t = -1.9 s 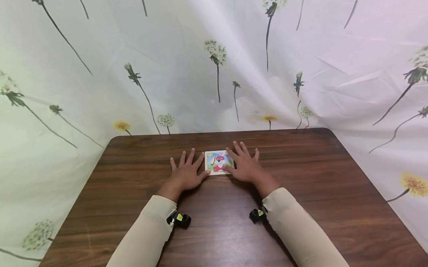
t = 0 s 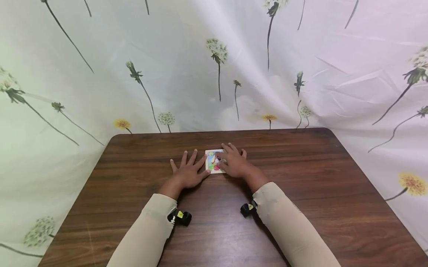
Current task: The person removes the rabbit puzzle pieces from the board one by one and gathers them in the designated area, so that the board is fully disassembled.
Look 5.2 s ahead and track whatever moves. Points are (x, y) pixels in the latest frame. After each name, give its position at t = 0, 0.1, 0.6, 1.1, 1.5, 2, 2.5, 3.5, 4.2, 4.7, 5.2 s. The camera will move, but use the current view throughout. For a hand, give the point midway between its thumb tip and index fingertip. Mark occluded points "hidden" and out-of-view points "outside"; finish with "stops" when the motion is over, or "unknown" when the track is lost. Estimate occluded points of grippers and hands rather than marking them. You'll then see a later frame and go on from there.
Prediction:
green and blue corner puzzle piece: (211, 154) (211, 154) (211, 154) (212, 153) (213, 153) (212, 153) (212, 153) (213, 152) (213, 151) (215, 151) (223, 149)
right hand: (207, 157) (207, 156) (201, 154) (201, 154) (200, 155) (200, 155) (201, 155) (201, 154) (202, 154) (203, 151) (214, 149)

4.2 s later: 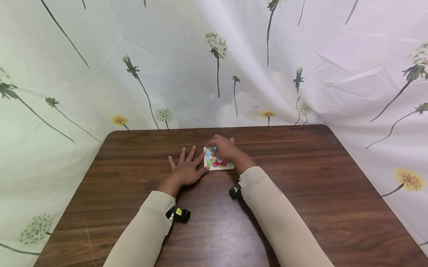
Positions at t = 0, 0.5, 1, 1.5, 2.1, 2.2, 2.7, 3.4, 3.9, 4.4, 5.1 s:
green and blue corner puzzle piece: (212, 148) (214, 148) (221, 146) (232, 147) (236, 149) (236, 150) (236, 150) (236, 150) (235, 150) (235, 150) hidden
right hand: (200, 151) (202, 148) (213, 146) (224, 146) (228, 148) (228, 148) (228, 148) (228, 148) (227, 148) (222, 147) (212, 150)

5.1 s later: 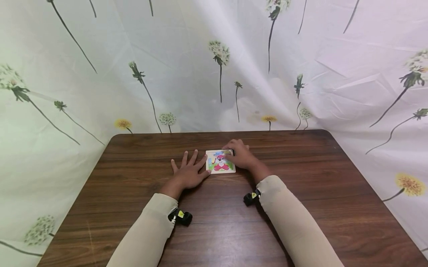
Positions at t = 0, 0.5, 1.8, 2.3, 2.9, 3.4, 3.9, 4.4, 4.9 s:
blue and pink edge puzzle piece: (220, 155) (219, 155) (220, 154) (219, 153) (220, 154) (223, 151) (229, 150) (236, 150) (244, 151)
right hand: (214, 153) (209, 154) (207, 155) (207, 155) (206, 157) (210, 153) (218, 151) (226, 151) (234, 151)

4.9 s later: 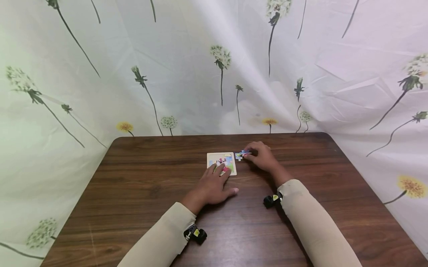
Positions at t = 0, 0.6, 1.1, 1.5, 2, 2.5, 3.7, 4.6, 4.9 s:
right hand: (235, 153) (239, 156) (239, 155) (239, 155) (239, 155) (233, 153) (218, 159) stops

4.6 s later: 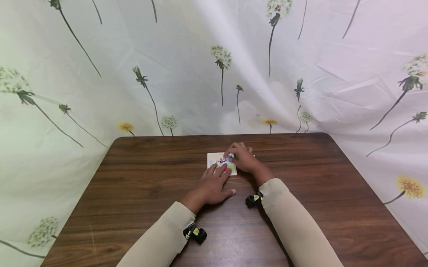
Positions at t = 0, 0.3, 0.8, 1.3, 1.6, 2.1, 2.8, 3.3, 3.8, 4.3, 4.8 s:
yellow and blue corner puzzle piece: (229, 157) (229, 157) (229, 156) (236, 154) (243, 155) (250, 154) (258, 155) stops
right hand: (218, 158) (219, 156) (219, 153) (227, 152) (233, 152) (241, 153) (249, 153) stops

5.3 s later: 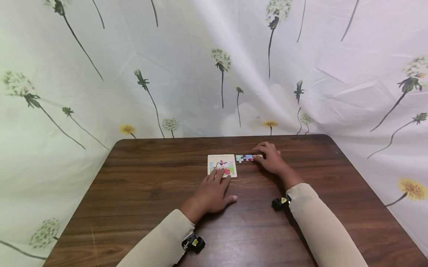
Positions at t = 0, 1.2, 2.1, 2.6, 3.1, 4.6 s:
puzzle piece with rabbit ear: (213, 165) (213, 165) (213, 165) (214, 164) (215, 163) (230, 161)
right hand: (244, 153) (211, 160) (207, 165) (207, 164) (207, 163) (224, 160)

